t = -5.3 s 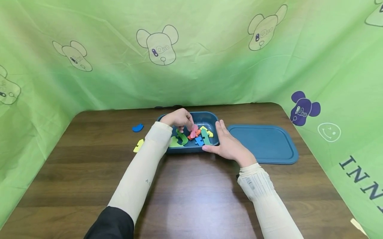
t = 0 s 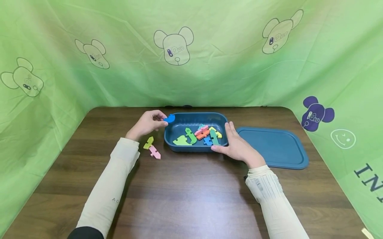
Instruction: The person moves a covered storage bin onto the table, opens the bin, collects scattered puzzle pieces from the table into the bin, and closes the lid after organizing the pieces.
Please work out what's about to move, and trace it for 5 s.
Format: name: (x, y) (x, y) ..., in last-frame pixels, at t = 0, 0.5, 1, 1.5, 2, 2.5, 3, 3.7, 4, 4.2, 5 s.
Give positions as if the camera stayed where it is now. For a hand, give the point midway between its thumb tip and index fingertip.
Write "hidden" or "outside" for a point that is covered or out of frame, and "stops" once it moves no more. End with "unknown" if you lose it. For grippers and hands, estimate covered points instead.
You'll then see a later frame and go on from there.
blue curved puzzle piece: (171, 119) (177, 121) (180, 123) (178, 129) stops
yellow pointed puzzle piece: (148, 143) (148, 143) (148, 143) (148, 143) (148, 143) (148, 140) (147, 139) (154, 124) (160, 123) (167, 123) (195, 126)
left hand: (177, 122) (183, 124) (186, 125) (186, 122) (166, 134) (154, 143) (153, 141) (160, 128) (167, 127) (173, 126) (199, 129)

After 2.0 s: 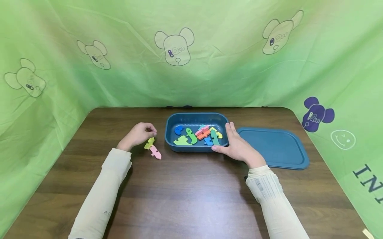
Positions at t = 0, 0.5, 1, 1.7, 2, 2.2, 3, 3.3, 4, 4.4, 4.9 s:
yellow pointed puzzle piece: (149, 143) (148, 140) (148, 139) (154, 125) (161, 123) (167, 123) (195, 127) (201, 129) (201, 141) stops
left hand: (166, 134) (155, 143) (154, 141) (161, 129) (167, 127) (173, 126) (200, 129) (206, 130) (209, 126) (197, 121) (170, 134)

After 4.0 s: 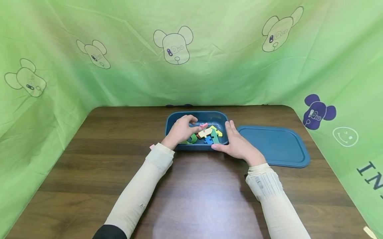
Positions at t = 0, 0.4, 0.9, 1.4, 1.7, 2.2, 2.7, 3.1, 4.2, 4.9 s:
light pink pointed puzzle piece: (152, 147) (152, 147) (152, 147) (154, 152) (154, 151) (155, 146) (154, 134) (163, 126) (186, 115) (189, 112)
left hand: (209, 124) (196, 120) (170, 133) (163, 152) (162, 152) (162, 148) (162, 136) (171, 128) (192, 115) (195, 109)

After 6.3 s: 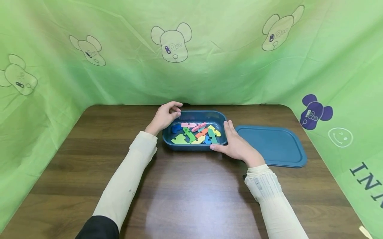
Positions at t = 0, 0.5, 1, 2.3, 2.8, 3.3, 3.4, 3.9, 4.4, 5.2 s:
teal plastic bin lid: (270, 145) (270, 145) (268, 145) (274, 130) (231, 122) (197, 127) stops
left hand: (192, 110) (225, 138) (263, 157) (260, 137) (216, 129) (184, 134) (182, 135) (181, 138) (187, 131) (187, 128)

